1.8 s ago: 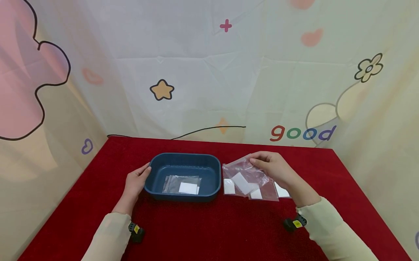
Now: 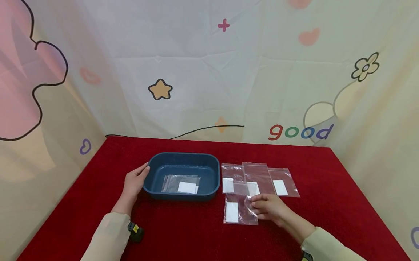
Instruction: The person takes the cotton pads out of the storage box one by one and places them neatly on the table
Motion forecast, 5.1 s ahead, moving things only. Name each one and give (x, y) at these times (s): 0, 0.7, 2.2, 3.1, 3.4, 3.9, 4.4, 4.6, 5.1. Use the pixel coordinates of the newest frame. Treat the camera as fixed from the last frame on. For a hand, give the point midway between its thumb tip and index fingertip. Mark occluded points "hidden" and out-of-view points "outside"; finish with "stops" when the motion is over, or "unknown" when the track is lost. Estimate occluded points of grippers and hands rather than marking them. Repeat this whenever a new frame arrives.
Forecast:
large clear zip bag with cotton pad: (241, 204) (236, 212) (236, 215) stops
right hand: (249, 199) (246, 206) (246, 212) (244, 180) (235, 164) (221, 148) (209, 146) (205, 149) (194, 153)

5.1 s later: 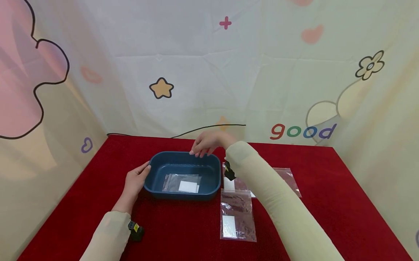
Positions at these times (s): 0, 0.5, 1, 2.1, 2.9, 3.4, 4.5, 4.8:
small clear zip bag with cotton pad: (181, 183) (181, 183) (181, 183) (181, 183) (178, 181) (178, 178) (179, 164) (180, 163)
right hand: (195, 153) (188, 158) (187, 164) (189, 174) (188, 172) (187, 168) (186, 156) (187, 154)

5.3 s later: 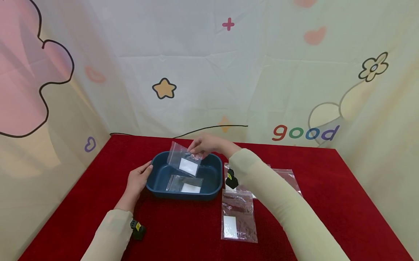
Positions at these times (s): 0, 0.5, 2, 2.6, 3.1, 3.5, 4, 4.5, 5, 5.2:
small clear zip bag with cotton pad: (184, 159) (191, 154) (222, 171) (243, 186) (254, 198) (259, 204) (266, 209) (267, 211) (270, 215) (270, 217)
right hand: (193, 151) (200, 148) (232, 169) (248, 184) (257, 194) (261, 199) (268, 204) (271, 209) (275, 214) (277, 214)

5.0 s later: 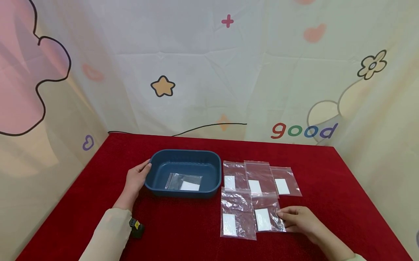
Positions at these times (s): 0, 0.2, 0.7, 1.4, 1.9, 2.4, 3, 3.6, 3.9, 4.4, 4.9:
right hand: (274, 211) (276, 212) (276, 214) (277, 215) (277, 214) (276, 203) (261, 186) (245, 168) (237, 162) (223, 154) (211, 147)

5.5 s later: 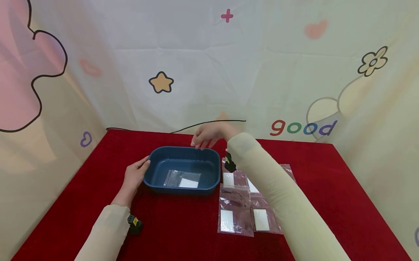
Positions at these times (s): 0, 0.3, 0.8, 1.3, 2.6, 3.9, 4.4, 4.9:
small clear zip bag with cotton pad: (182, 179) (182, 179) (182, 179) (182, 179) (182, 178) (186, 163) (185, 160) (188, 154)
right hand: (196, 146) (190, 149) (188, 158) (188, 166) (188, 167) (189, 153) (189, 151) (194, 146)

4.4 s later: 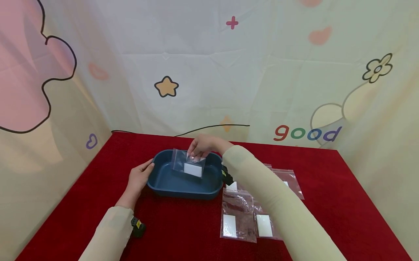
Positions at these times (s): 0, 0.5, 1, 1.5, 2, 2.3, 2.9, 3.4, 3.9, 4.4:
small clear zip bag with cotton pad: (189, 163) (191, 157) (197, 154) (206, 155) (215, 161) (222, 166) (239, 174) (254, 187) (266, 194) (275, 200)
right hand: (193, 154) (197, 149) (204, 147) (215, 149) (225, 155) (232, 160) (247, 169) (259, 181) (269, 190) (279, 195)

